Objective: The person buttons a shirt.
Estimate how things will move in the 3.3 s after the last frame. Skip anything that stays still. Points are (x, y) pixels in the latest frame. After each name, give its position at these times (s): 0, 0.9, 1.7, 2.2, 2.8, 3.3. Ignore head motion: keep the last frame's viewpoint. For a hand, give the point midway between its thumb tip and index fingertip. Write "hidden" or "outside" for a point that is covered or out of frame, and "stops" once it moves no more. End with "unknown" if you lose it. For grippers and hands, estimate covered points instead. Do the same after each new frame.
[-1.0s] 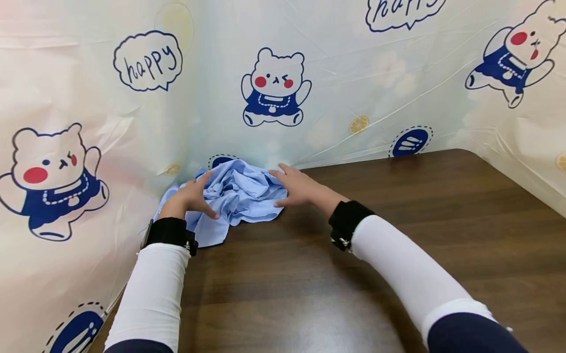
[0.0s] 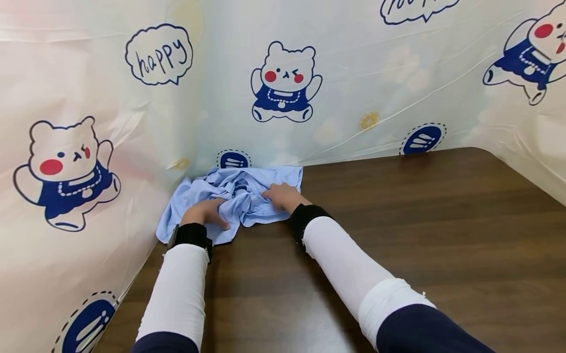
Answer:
light blue button-up shirt: (235, 200) (274, 206) (317, 206) (335, 205) stops
left hand: (220, 213) (255, 222) (298, 225) (315, 224) (300, 201) (256, 207)
right hand: (259, 198) (300, 213) (347, 219) (365, 221) (375, 201) (401, 194)

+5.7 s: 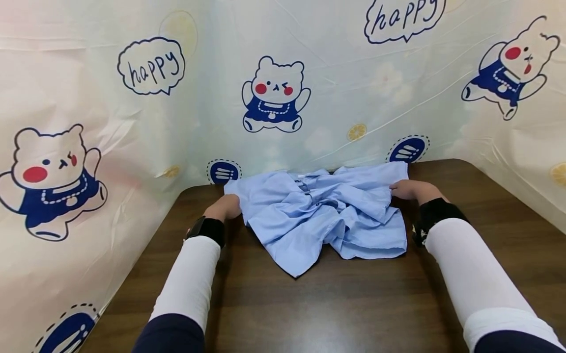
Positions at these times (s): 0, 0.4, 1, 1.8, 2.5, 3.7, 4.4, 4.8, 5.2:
light blue button-up shirt: (322, 213) (322, 212) (322, 213) (320, 227) (319, 228) (318, 229) (319, 233) stops
left hand: (230, 211) (229, 208) (284, 240) unknown

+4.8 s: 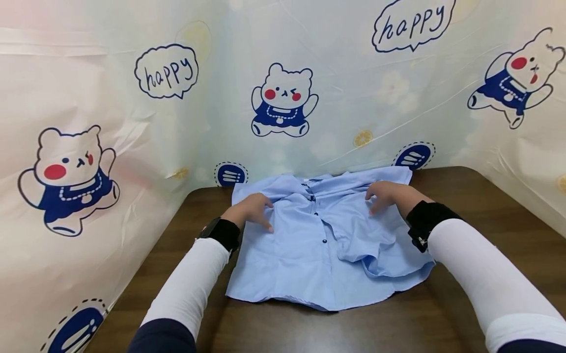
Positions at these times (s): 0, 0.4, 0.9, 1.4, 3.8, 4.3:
light blue button-up shirt: (325, 236) (325, 237) (324, 232) (321, 217) (323, 232) (322, 231)
left hand: (264, 218) (259, 226) (253, 215) (241, 193) (246, 216) unknown
right hand: (361, 209) (364, 213) (370, 204) (378, 187) (385, 200) (393, 211)

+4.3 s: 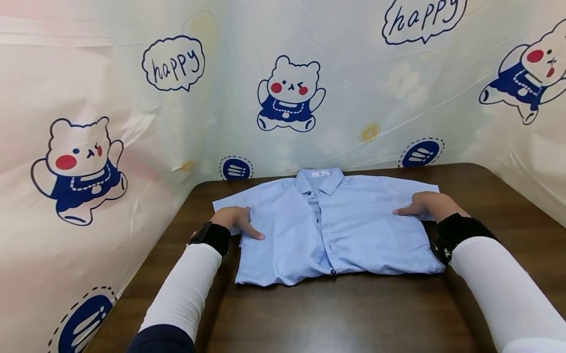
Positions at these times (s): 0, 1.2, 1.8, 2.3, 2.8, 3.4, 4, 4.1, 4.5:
light blue button-up shirt: (327, 227) (324, 228) (324, 238) stops
right hand: (399, 208) (314, 204) (311, 206) (316, 195) (313, 181) (311, 179) (311, 183) stops

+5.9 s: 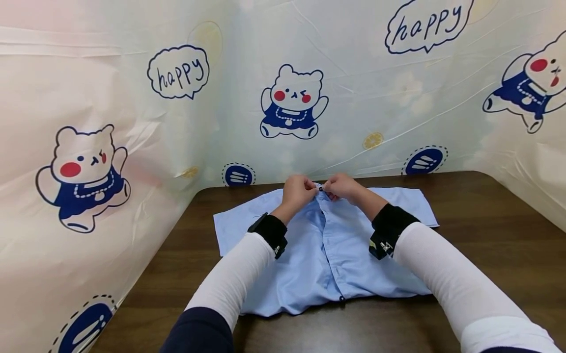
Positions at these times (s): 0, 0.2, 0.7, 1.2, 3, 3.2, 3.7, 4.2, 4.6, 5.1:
left hand: (308, 191) (297, 199) (280, 240) (278, 236) (311, 216) (311, 215) (315, 214) (314, 213) (313, 208) (311, 209)
right hand: (318, 191) (329, 194) (357, 231) (360, 230) (324, 213) (325, 213) (321, 212) (319, 211) stops

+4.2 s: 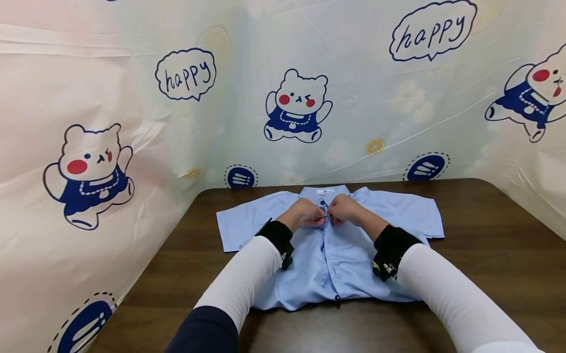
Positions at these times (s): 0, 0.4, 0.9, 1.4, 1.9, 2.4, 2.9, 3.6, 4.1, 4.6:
light blue button-up shirt: (327, 248) (327, 248) (327, 248) (327, 248) (327, 248) (328, 248) (330, 248) (330, 232) stops
left hand: (317, 216) (315, 211) (313, 212) (314, 213) (314, 213) (309, 223) (296, 269) (298, 253) (297, 255) (292, 250)
right hand: (321, 214) (321, 219) (320, 218) (321, 217) (320, 214) (325, 223) (349, 260) (346, 242) (318, 235) (333, 230)

